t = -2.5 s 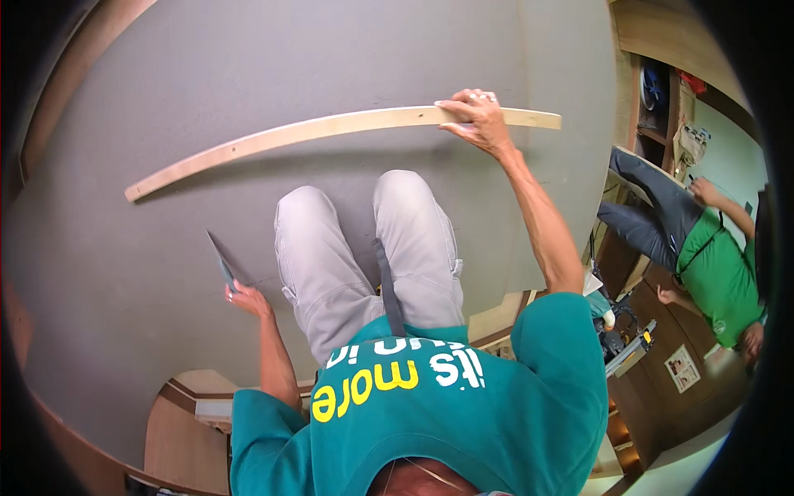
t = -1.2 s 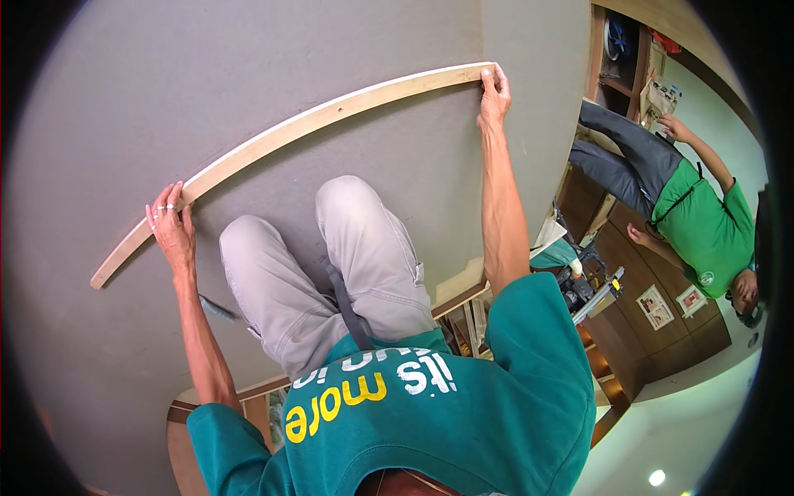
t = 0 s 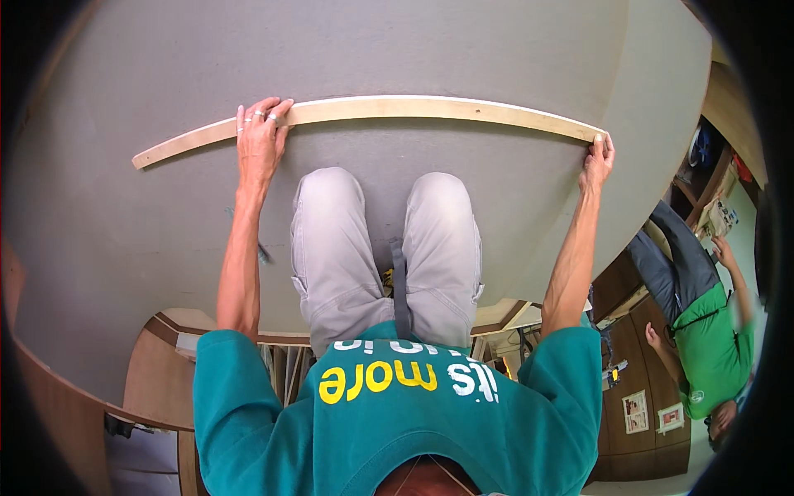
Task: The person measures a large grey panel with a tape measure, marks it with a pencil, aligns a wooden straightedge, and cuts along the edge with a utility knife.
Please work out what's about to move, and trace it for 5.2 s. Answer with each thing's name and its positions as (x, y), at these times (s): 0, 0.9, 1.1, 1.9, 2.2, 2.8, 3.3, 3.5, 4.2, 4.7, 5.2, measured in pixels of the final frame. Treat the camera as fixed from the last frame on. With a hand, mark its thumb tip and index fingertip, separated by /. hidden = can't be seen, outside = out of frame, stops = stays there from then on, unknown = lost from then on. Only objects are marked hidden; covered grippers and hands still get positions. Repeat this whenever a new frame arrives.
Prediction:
long wooden straightedge: (378, 107) (395, 104) (388, 104) (379, 104) (382, 103) (380, 108) (318, 106) (328, 102) (337, 112) (353, 111) (357, 112)
grey-green utility knife: (262, 250) (262, 250) (262, 250) (262, 250) (262, 250) (262, 250) (262, 250) (262, 250) (216, 237) (269, 292) (534, 36)
left hand: (282, 127)/(288, 100) (277, 123)/(284, 97) (277, 124)/(283, 100) (282, 124)/(285, 99) (290, 107)/(281, 86) (284, 66)/(274, 51) (295, 59)/(277, 45) (297, 54)/(280, 39) (301, 71)/(291, 55) stops
right hand: (598, 135)/(602, 132) (593, 134)/(600, 132) (594, 134)/(602, 132) (595, 133)/(602, 130) (593, 131)/(601, 128) (593, 138)/(599, 136) (359, 176)/(361, 170) (272, 251)/(273, 242) (257, 284)/(251, 274) (310, 321)/(311, 304) (511, 70)/(507, 49)

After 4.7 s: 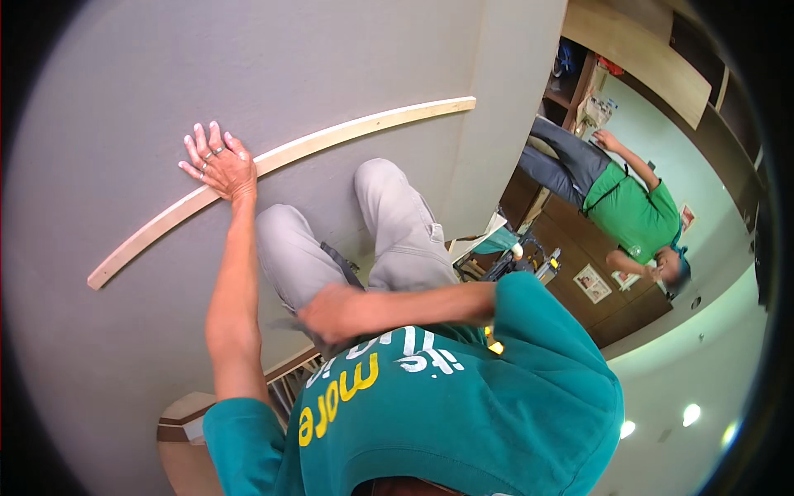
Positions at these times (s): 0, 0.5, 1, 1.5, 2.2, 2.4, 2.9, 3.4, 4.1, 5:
long wooden straightedge: (283, 155) (284, 155) (287, 150) (285, 147) (292, 143) (289, 145) (282, 150) (271, 153) (284, 145) (300, 140)
grey-green utility knife: (293, 325) (423, 66) (311, 80) (355, 74) (465, 59) (359, 60) (371, 99) (382, 91) (362, 94) (349, 117)
right hand: (327, 330)/(318, 319) (406, 92)/(397, 73) (304, 110)/(299, 97) (348, 101)/(348, 86) (447, 65)/(443, 55) (347, 85)/(343, 72) (370, 120)/(381, 111) (377, 111)/(387, 101) (364, 112)/(374, 96) (364, 126)/(365, 111)

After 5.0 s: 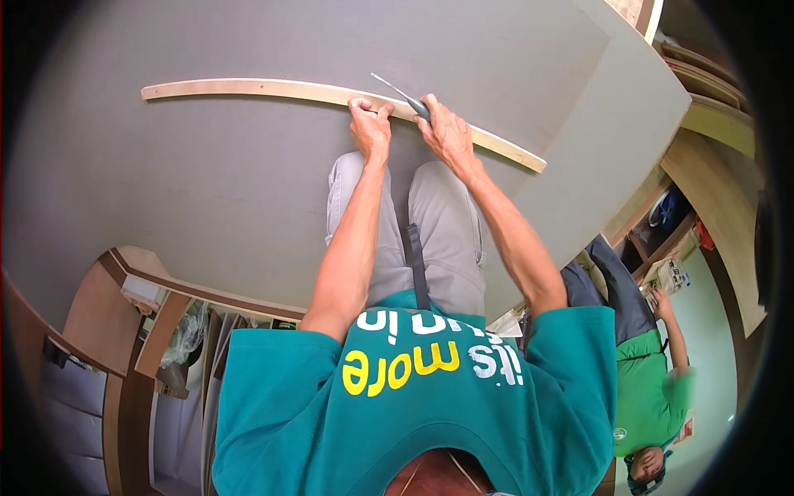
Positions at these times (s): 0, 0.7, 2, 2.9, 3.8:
long wooden straightedge: (361, 99) (350, 99) (354, 102) (343, 103) (348, 99)
grey-green utility knife: (411, 102) (365, 92) (553, 168) (497, 140) (362, 88)
left hand: (391, 107)/(365, 107) (376, 97)/(369, 105) (387, 107)/(363, 108) stops
right hand: (417, 115)/(426, 103) (381, 101)/(391, 93) (553, 173)/(559, 168) (499, 144)/(506, 137) (380, 94)/(390, 88)

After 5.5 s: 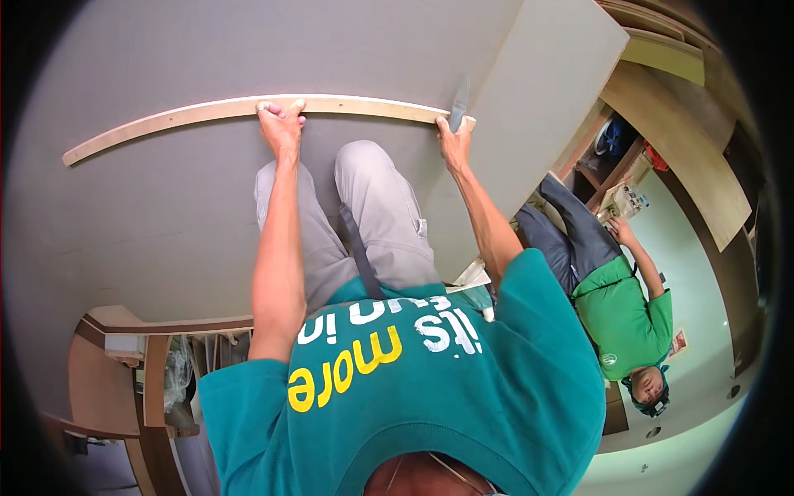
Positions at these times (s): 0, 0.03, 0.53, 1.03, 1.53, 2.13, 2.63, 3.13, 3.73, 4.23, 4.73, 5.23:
grey-green utility knife: (459, 107) (458, 108) (450, 104) (441, 108) (469, 117) (458, 115) (472, 116) (457, 111) (430, 105) (454, 107) (474, 114) (421, 84)
left hand: (301, 101)/(276, 110) (300, 101)/(276, 110) (409, 111)/(400, 109) stops
right hand: (441, 116)/(449, 121) (438, 116)/(446, 121) (436, 114)/(446, 118) (446, 114)/(457, 111) (473, 120)/(482, 115) (467, 121)/(476, 116) (482, 125)/(491, 120) (465, 119)/(475, 112) (439, 109)/(448, 103) (465, 118)/(475, 112) (476, 119)/(487, 115) (417, 101)/(432, 92)

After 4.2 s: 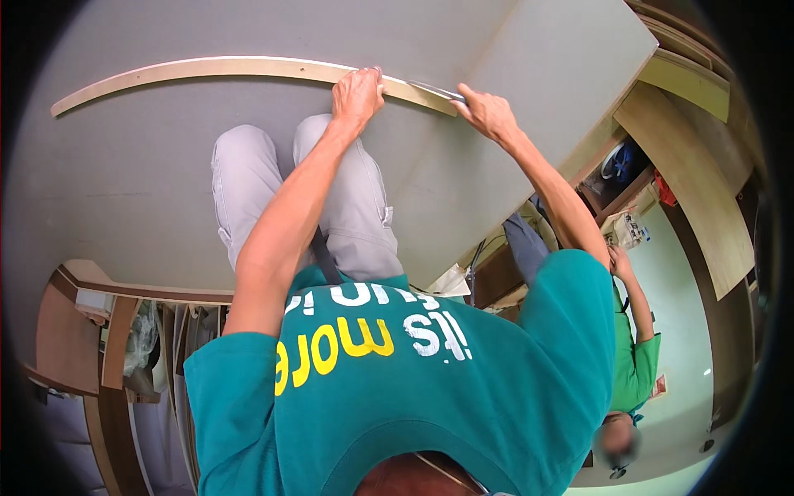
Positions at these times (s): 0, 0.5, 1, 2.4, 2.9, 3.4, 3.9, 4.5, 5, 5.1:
long wooden straightedge: (253, 66) (257, 68) (256, 68) (254, 69) (245, 73) (218, 89) (203, 108) (174, 151) (178, 145) (172, 149)
grey-green utility knife: (448, 94) (462, 101) (391, 54) (434, 93) (443, 73) hidden hidden (96, 44) (75, 78) (75, 78)
large thin grey panel: (256, 94) (256, 94) (256, 94) (256, 94) (256, 94) (256, 94) (256, 94) (256, 94) (256, 94) (212, 148)
left hand: (383, 89)/(376, 85) (387, 89)/(380, 85) (388, 91)/(381, 85) (349, 78)/(335, 84) (343, 82)/(334, 85) (318, 96)/(307, 102) (295, 112)/(286, 119) (243, 154)/(237, 158) stops
right hand: (458, 107)/(471, 103) (469, 109)/(484, 107) (402, 79)/(422, 72) (448, 102)/(458, 96) (451, 96)/(461, 91) outside outside outside outside outside

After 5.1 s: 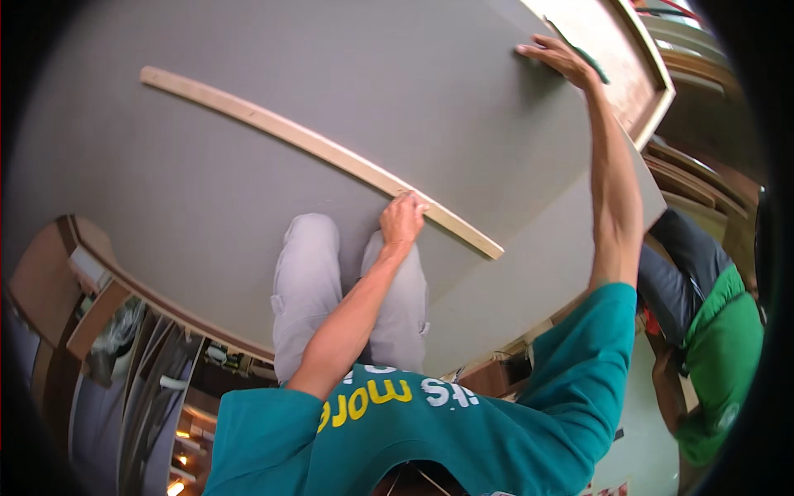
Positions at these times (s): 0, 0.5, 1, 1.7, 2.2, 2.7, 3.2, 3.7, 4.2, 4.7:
long wooden straightedge: (337, 155) (347, 156) (351, 159) (350, 161) (346, 160) (353, 162) (353, 160) (359, 161) stops
grey-green utility knife: (577, 51) (577, 51) (586, 55) (591, 58) (566, 125) (469, 227) (502, 254) (505, 254) (510, 262) (512, 258)
large thin grey panel: (328, 179) (337, 179) (343, 183) stops
right hand: (535, 54)/(545, 59) (560, 91)/(563, 90) (564, 117)/(574, 104) (603, 81)/(609, 67) (559, 135)/(569, 122) (474, 235)/(480, 231) (503, 259)/(510, 254) (507, 259)/(512, 253) (514, 267)/(519, 262) (516, 266)/(522, 263)

